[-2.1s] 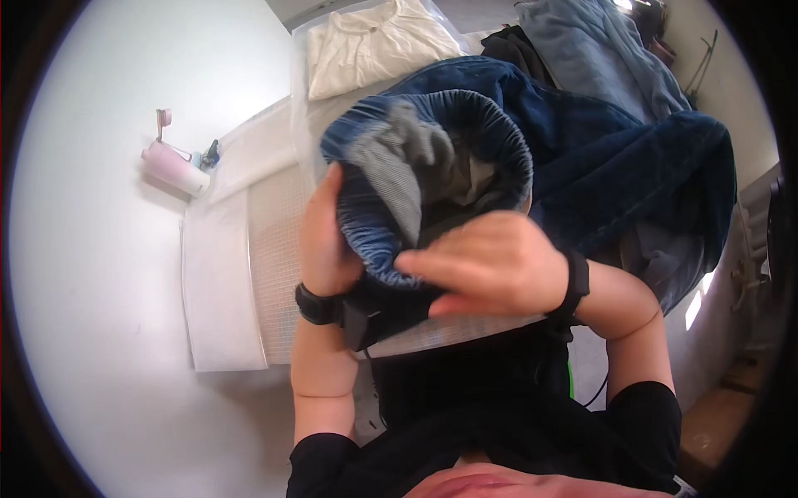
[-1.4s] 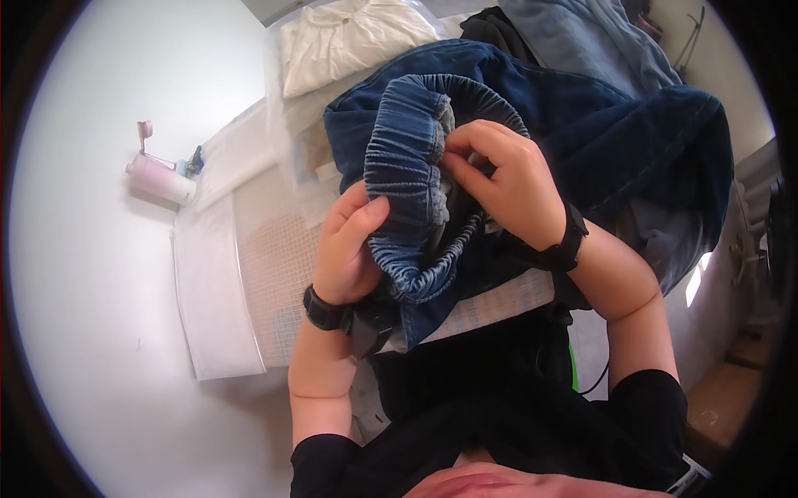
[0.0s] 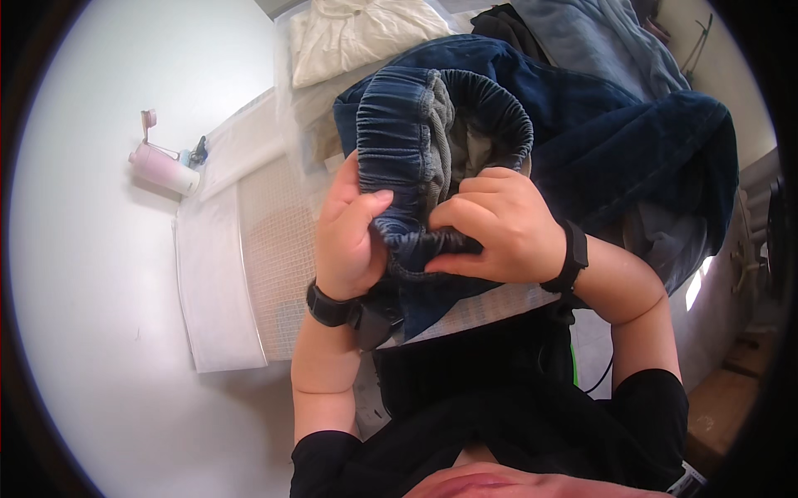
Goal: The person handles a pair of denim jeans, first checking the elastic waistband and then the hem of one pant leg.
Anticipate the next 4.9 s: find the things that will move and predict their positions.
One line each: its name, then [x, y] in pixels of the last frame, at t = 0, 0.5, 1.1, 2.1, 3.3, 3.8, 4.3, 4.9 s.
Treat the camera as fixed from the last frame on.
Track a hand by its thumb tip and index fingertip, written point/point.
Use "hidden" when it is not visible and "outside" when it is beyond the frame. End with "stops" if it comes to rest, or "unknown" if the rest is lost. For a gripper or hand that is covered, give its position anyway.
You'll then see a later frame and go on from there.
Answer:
dark blue denim jeans: [536, 147] [547, 146] [532, 150] [527, 126] [539, 140] [543, 140] [560, 145] [584, 153]
left hand: [385, 186]/[395, 137] [387, 179]/[418, 224] [340, 164]/[381, 163] [341, 154]/[359, 134] [323, 163]/[353, 137] [327, 176]/[348, 147] [331, 177]/[348, 144] [328, 261]/[340, 296]
right hand: [454, 254]/[449, 222] [470, 231]/[450, 215] [463, 264]/[422, 242] [473, 203]/[459, 177] [487, 136]/[503, 136] [482, 138]/[462, 86] [496, 100]/[478, 110] [491, 108]/[473, 113]

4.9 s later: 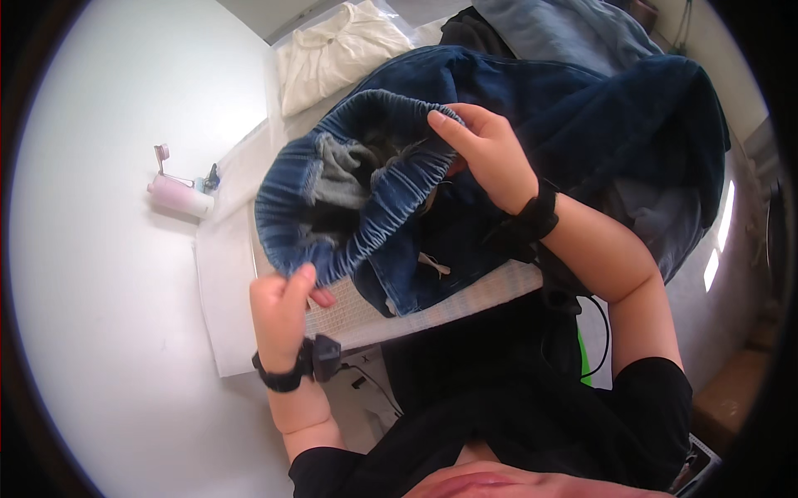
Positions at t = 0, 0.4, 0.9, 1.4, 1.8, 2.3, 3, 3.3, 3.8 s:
dark blue denim jeans: [536, 139] [531, 140] [541, 137] [532, 140] [541, 137] [532, 137] [534, 137] [528, 130] [508, 132]
left hand: [313, 264]/[327, 294] [316, 362]/[304, 366] [325, 263]/[339, 248] [339, 185]/[337, 149] [347, 138]/[356, 135] [287, 131]/[303, 126] [307, 121]/[321, 145] [298, 109]/[313, 137] [303, 116]/[320, 142]
right hand: [439, 114]/[430, 120] [419, 128]/[423, 128] [424, 123]/[422, 127] [413, 150]/[411, 153] [413, 162]/[420, 125] [420, 152]/[411, 152] [418, 138]/[405, 159] [435, 125]/[412, 154] [421, 210]/[402, 172]

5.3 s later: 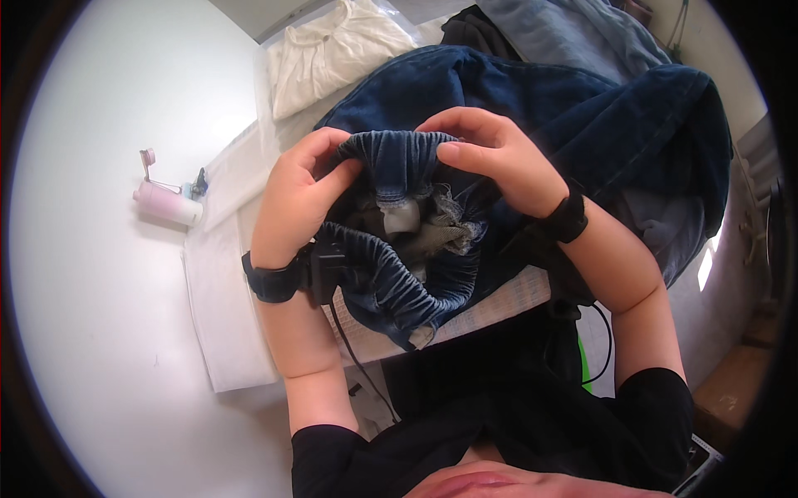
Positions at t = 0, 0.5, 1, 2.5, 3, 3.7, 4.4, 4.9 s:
dark blue denim jeans: [536, 134] [540, 137] [542, 138] [529, 140] [529, 132] [429, 169] [436, 195] [438, 247]
left hand: [364, 160]/[366, 147] [352, 150]/[362, 141] [379, 166]/[375, 150] [339, 146]/[337, 127] [361, 164]/[355, 140] [179, 241]/[175, 229] [302, 339]/[286, 325] [241, 345]/[239, 335]
right hand: [444, 147]/[431, 131] [447, 131]/[441, 126] [447, 132]/[441, 137] [440, 168]/[422, 142] [452, 155]/[438, 140] [444, 131]/[447, 164] [443, 114]/[446, 143] [640, 170]/[630, 188]

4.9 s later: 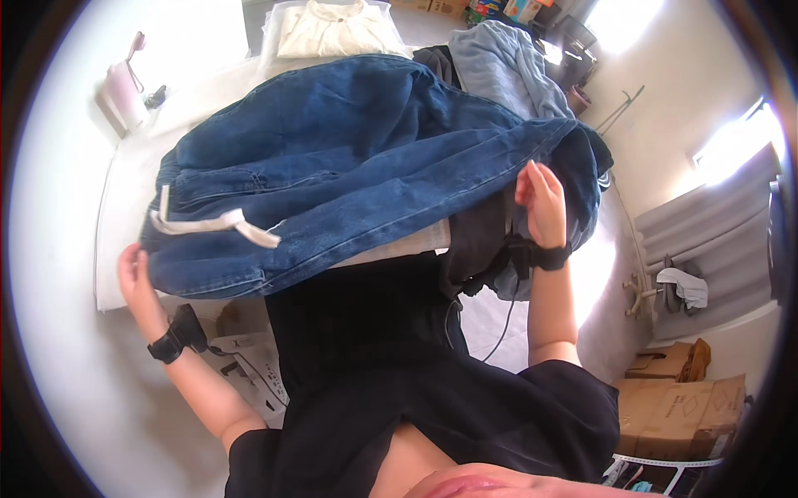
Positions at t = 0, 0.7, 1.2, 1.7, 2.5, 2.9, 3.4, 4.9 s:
dark blue denim jeans: [380, 164] [342, 178] [332, 176] [354, 163] [359, 154] [353, 158] [353, 157] [374, 150]
left hand: [144, 248]/[144, 239] [177, 314]/[189, 320] [176, 267]/[183, 265] [215, 220]/[226, 226] [261, 207]/[264, 202] [241, 222]/[274, 211] [225, 235]/[279, 221] [295, 219]/[310, 217]
right hand: [533, 160]/[524, 172] [453, 191]/[454, 218] [529, 177]/[515, 189] [444, 217]/[429, 229] [389, 182]/[384, 185] stops

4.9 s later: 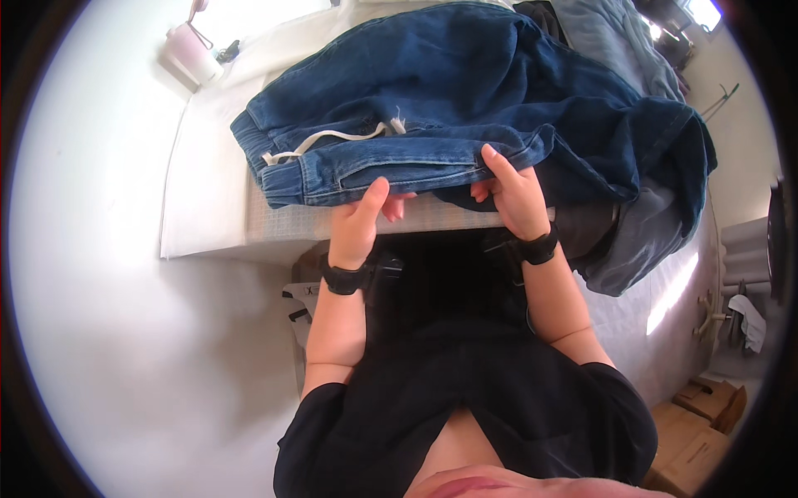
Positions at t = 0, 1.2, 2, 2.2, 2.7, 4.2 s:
dark blue denim jeans: [474, 106] [473, 115] [475, 119] [476, 119] [475, 124] [481, 126]
left hand: [379, 175]/[397, 174] [399, 181]/[412, 174] [437, 217]/[434, 214] [424, 200]/[435, 199] [412, 188]/[420, 179] [370, 181]/[382, 187]
right hand: [491, 144]/[483, 146] [449, 172]/[446, 180] [444, 178]/[449, 191] [443, 187]/[445, 183] [444, 201]/[443, 172] [476, 162]/[466, 182]

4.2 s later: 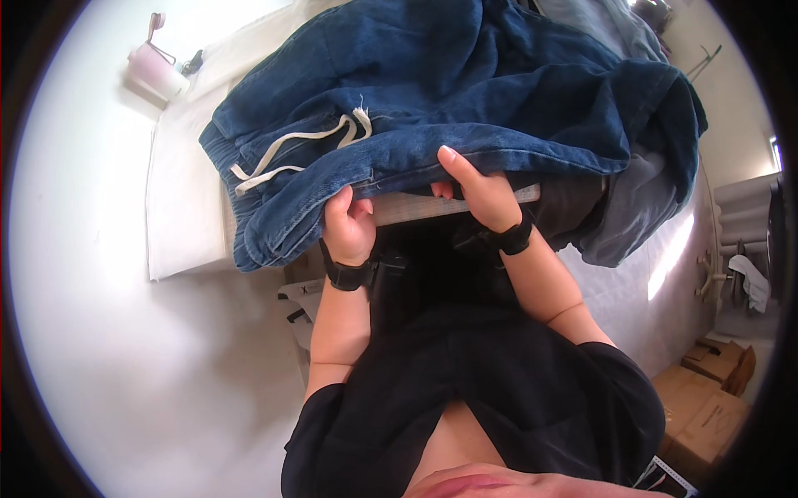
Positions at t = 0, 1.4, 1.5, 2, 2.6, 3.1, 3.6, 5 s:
dark blue denim jeans: [449, 106] [444, 110] [448, 106] [452, 99] [447, 90] [439, 99] stops
left hand: [339, 178]/[353, 183] [380, 194]/[391, 175] [382, 189]/[394, 172] [359, 152]/[361, 140] [313, 148]/[333, 154] [350, 153]/[376, 157] [328, 161]/[359, 159] [307, 175]/[315, 155]
right hand: [447, 145]/[439, 167] [441, 166]/[430, 168] [444, 163]/[431, 168] [424, 149]/[415, 146] [398, 157]/[397, 134] [424, 142]/[411, 131] [429, 147]/[419, 135] [432, 166]/[418, 159]

